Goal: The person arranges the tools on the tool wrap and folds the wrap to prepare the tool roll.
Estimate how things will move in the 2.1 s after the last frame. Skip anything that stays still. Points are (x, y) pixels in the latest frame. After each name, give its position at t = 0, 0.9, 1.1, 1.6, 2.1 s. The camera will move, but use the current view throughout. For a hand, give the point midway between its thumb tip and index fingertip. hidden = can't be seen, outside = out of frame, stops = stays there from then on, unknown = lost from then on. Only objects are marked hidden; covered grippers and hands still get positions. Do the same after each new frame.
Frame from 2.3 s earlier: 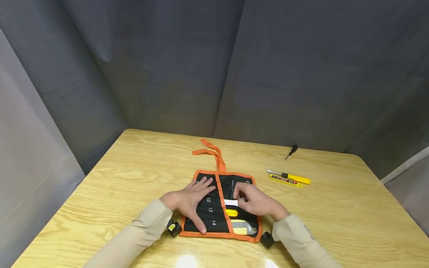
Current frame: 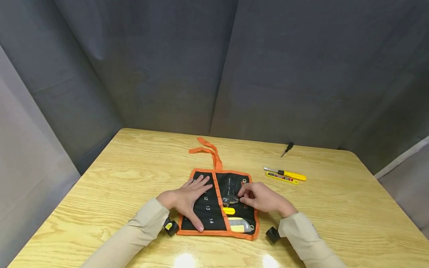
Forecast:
yellow-handled screwdriver: (288, 174) (288, 173) (288, 174) (288, 172) (268, 173)
right hand: (245, 197) (297, 172) (298, 174) (300, 172) (279, 174)

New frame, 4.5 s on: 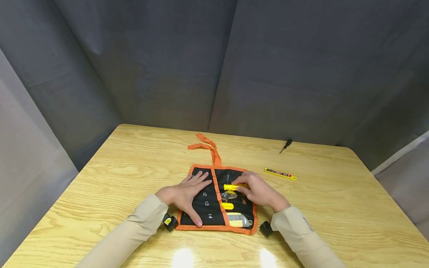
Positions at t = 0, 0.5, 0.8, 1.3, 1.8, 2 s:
yellow-handled screwdriver: (231, 188) (229, 187) (228, 188) (225, 188) stops
right hand: (239, 185) (238, 185) (236, 185) (233, 185) stops

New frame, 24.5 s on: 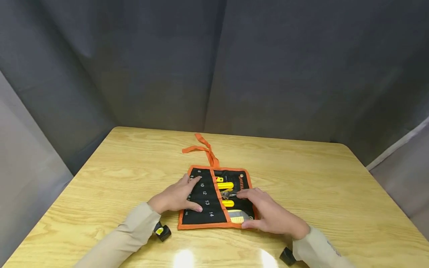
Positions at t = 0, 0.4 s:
left hand: (209, 190) (214, 203)
right hand: (243, 206) (243, 216)

